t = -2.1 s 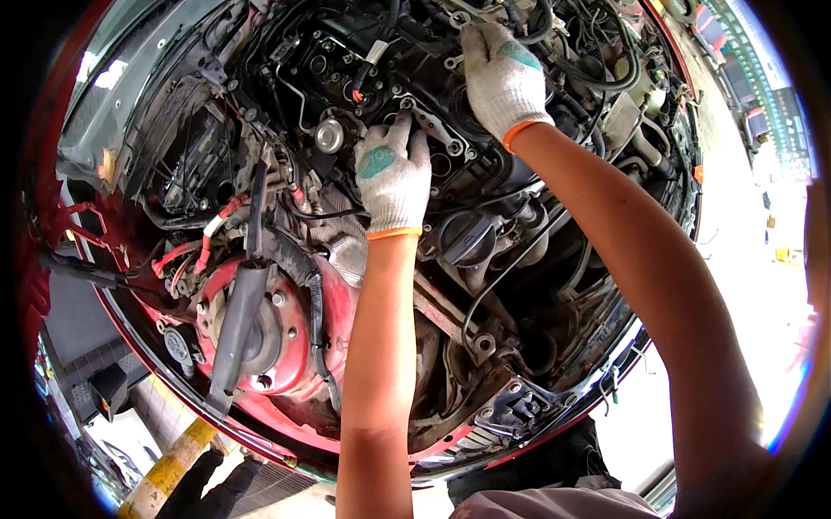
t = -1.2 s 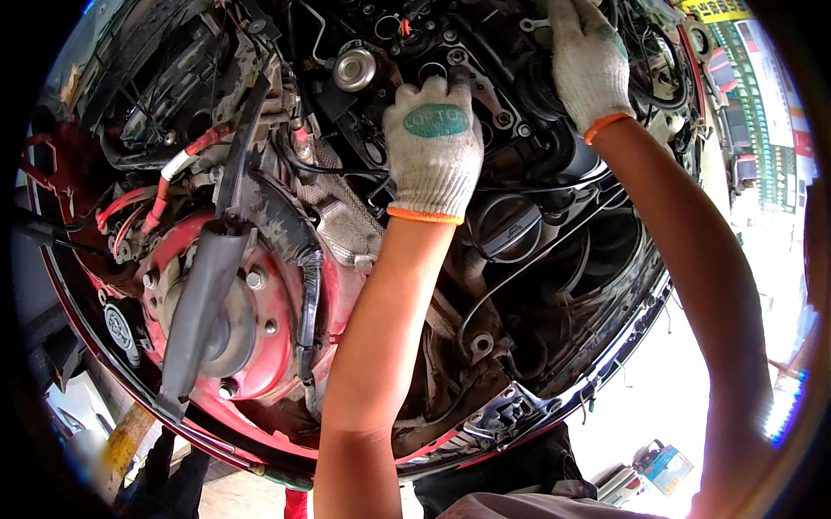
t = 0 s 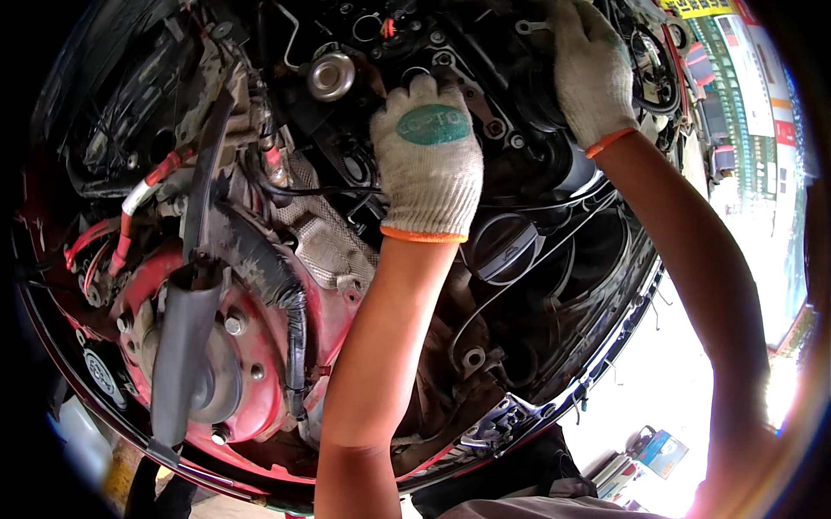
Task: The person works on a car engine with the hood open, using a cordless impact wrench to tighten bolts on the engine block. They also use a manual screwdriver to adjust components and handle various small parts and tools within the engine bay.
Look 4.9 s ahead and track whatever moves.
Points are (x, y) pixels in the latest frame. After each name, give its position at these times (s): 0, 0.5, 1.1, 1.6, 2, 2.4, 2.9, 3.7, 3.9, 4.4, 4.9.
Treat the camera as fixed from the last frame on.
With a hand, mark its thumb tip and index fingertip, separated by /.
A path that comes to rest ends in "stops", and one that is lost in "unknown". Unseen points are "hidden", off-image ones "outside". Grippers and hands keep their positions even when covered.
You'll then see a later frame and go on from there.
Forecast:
silver metal hold-down bracket: (474, 97) (474, 97) (474, 97) (474, 97) (459, 94) (470, 89) (454, 346) (568, 462) (594, 458) (597, 398) (597, 435)
silver metal hold-down bracket: (534, 26) (516, 24) (514, 23) (509, 23) (507, 24) (512, 23) hidden hidden hidden hidden hidden
black-handled screwdriver: hidden hidden hidden hidden hidden hidden hidden (573, 417) (573, 417) (573, 417) (591, 409)
left hand: (451, 122)/(437, 90) (441, 117)/(429, 89) (472, 140)/(450, 86) (445, 120)/(431, 84) (439, 102)/(420, 94) (454, 103)/(429, 90) (425, 345)/(412, 328) (535, 479)/(539, 471) (572, 469)/(571, 461) (499, 480)/(482, 477) (565, 362)/(561, 355)
right hand: outside/(548, 11) outside/(531, 8) (543, 24)/outside (536, 20)/(532, 5) (537, 11)/(532, 9) outside (523, 19)/outside (550, 472)/(549, 457) (564, 466)/(577, 451) (591, 391)/(586, 388) (594, 428)/(592, 433)

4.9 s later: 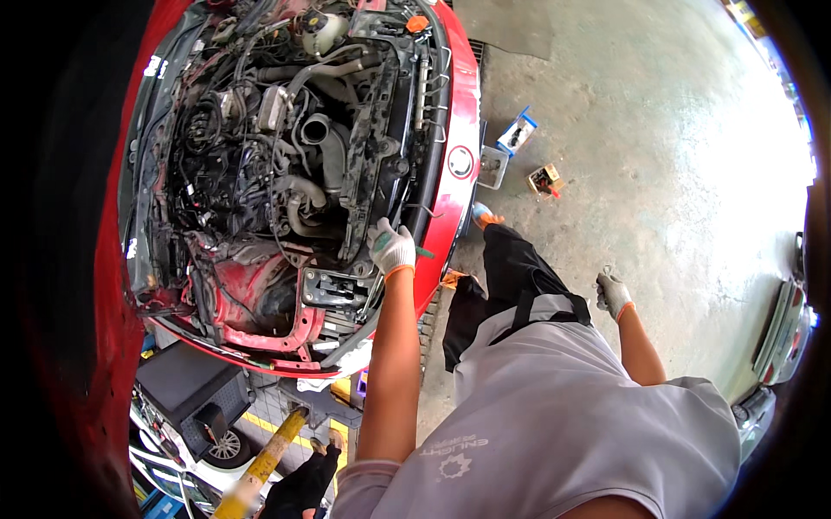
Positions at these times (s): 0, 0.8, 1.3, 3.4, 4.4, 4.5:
silver metal hold-down bracket: (604, 283) (514, 144) (397, 159) (635, 308) (574, 211) (572, 211)
black-handled screwdriver: (386, 255) (391, 231) (426, 251) hidden (572, 209) (570, 209)
green-handled ratchet wrench: (417, 249) (429, 261) (463, 298) hidden hidden hidden
left hand: (402, 227)/(388, 226) (404, 250)/(388, 246) (425, 280)/(426, 273) (423, 337)/(431, 345) (567, 219)/(568, 214) (557, 223)/(560, 218)
right hand: (600, 275)/(600, 282) (512, 143)/(509, 156) (403, 139)/(399, 159) (637, 288)/(633, 302) (579, 216)/(572, 207) (566, 221)/(557, 211)

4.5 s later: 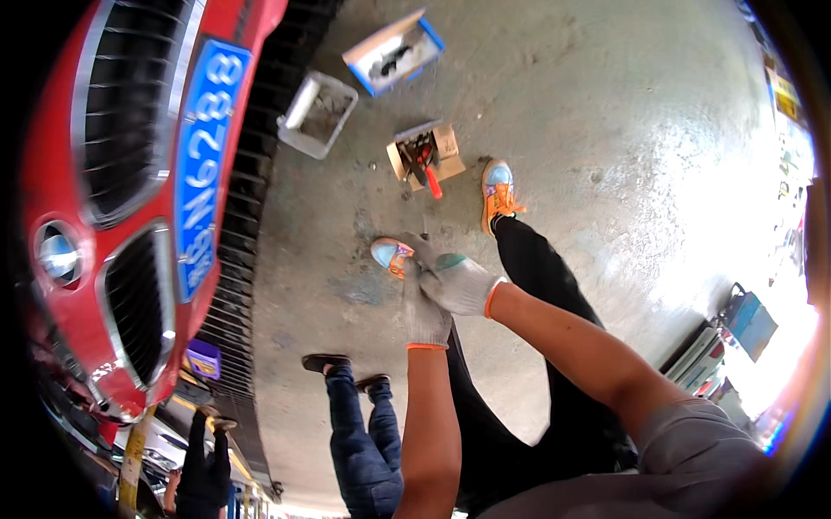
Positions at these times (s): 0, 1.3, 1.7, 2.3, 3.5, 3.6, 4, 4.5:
silver metal hold-down bracket: (434, 270) (412, 246) (410, 246) (410, 247) (422, 242) (422, 243) (420, 239) (434, 281)
black-handled screwdriver: (433, 260) (391, 220) (389, 219) (387, 218) (399, 213) (398, 215) (406, 208) (445, 235)
green-handled ratchet wrench: hidden (429, 252) (424, 253) (420, 257) (433, 254) (433, 254) (433, 255) (442, 303)
red-handled tool: (432, 182) (432, 182) (432, 182) (432, 182) (432, 182) (432, 182) (419, 169) (411, 161)
black-handled hand tool: (414, 163) (414, 163) (414, 163) (414, 163) (409, 169) (407, 172) (409, 158) (401, 151)
left hand: (407, 265)/(423, 247) (395, 240)/(414, 238) (394, 237)/(412, 236) (394, 241)/(410, 240) (406, 234)/(421, 233) (407, 235)/(421, 234) (403, 230)/(419, 229) (427, 265)/(440, 268)
right hand: (424, 273)/(415, 239) (434, 151)/(436, 149) (435, 141)/(440, 139) (436, 135)/(438, 133) (423, 143)/(434, 144) (423, 145)/(434, 145) (421, 154)/(422, 148) (479, 209)/(472, 201)

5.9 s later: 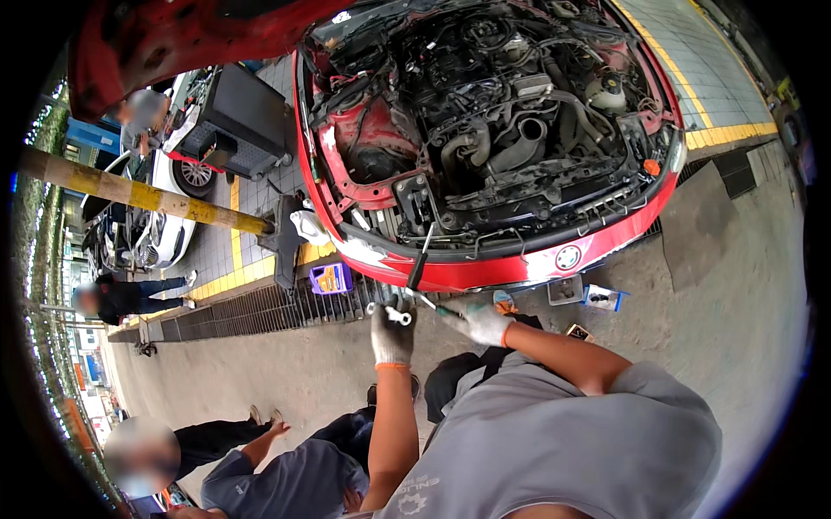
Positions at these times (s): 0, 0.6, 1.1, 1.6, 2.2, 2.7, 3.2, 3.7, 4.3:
silver metal hold-down bracket: (391, 313) (329, 388) (264, 323) (252, 243) (216, 126) (188, 101) (179, 108) stops
black-handled screwdriver: (419, 263) (435, 210) hidden hidden hidden hidden hidden hidden hidden
green-handled ratchet wrench: (432, 305) (390, 214) hidden hidden hidden hidden hidden hidden hidden
teal cordless drill driver: hidden hidden hidden (204, 73) (204, 73) (204, 73) (202, 83) (187, 66) (180, 83)
left hand: (371, 311)/(384, 306) (318, 374)/(328, 378) (255, 317)/(262, 316) (252, 235)/(258, 236) (217, 125)/(222, 125) (186, 98)/(192, 97) (176, 107)/(177, 116) (175, 99)/(177, 106) (171, 105)/(175, 106)
right hand: (443, 320)/(440, 309) (434, 221)/(437, 225) (454, 238)/(451, 229) (310, 202)/(311, 207) (223, 121)/(224, 126) (225, 73)/(229, 78) (202, 83)/(209, 80) (188, 69)/(190, 71) (187, 82)/(185, 87)

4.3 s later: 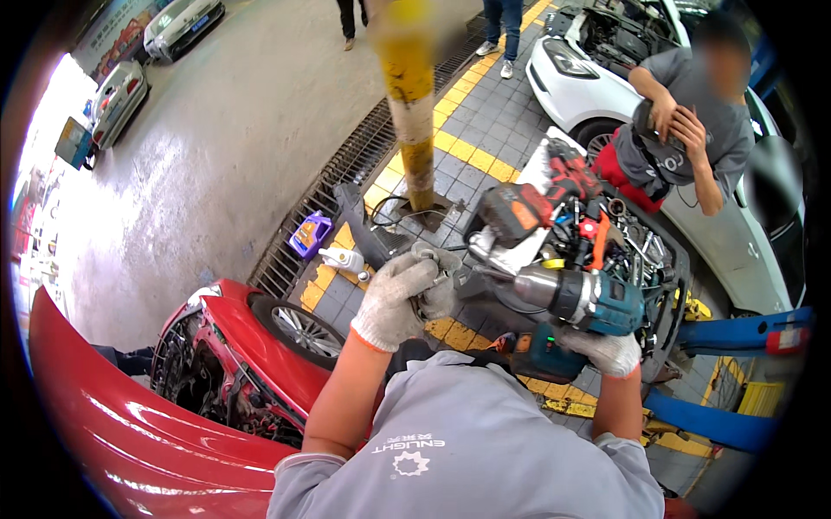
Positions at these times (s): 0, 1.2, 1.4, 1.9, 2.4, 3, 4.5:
silver metal hold-down bracket: (428, 279) (193, 307) (189, 326) (172, 337) (163, 326) (212, 345) (212, 338)
teal cordless drill driver: (587, 315) (208, 255) (195, 275) (179, 290) (167, 263) (165, 222) (146, 219)
left hand: (436, 260)/(457, 261) (188, 304)/(195, 300) (187, 320)/(192, 315) (169, 336)/(175, 332) (165, 346)/(167, 329) (216, 358)/(215, 350) (217, 328)/(221, 347)
right hand: (561, 335)/(565, 312) (216, 271)/(212, 271) (207, 287)/(198, 290) (187, 295)/(184, 302) (176, 265)/(170, 274) (165, 228)/(168, 230) (150, 224)/(147, 226)

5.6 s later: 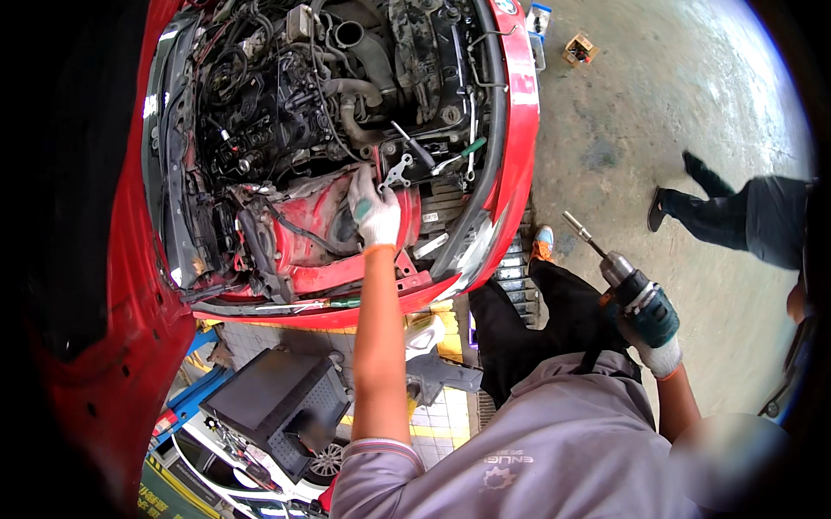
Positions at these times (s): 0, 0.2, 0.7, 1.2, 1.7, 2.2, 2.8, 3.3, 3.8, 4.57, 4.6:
teal cordless drill driver: (641, 311) (596, 305) (378, 388) (264, 286) (251, 198) (255, 191) (256, 190) (256, 188) stops
left hand: (389, 191)/(369, 168) (462, 272)/(445, 240) (413, 369)/(382, 347) (276, 280)/(275, 269) (246, 179)/(250, 179) (252, 172)/(258, 174) (256, 171)/(260, 172) (253, 166)/(257, 170) (252, 166)/(256, 169) stops
right hand: (620, 314)/(618, 300) (572, 323)/(570, 297) (398, 416)/(377, 343) (261, 238)/(251, 213) (248, 149)/(244, 161) (258, 145)/(256, 155) (258, 142)/(251, 151) (243, 147)/(245, 164) stops

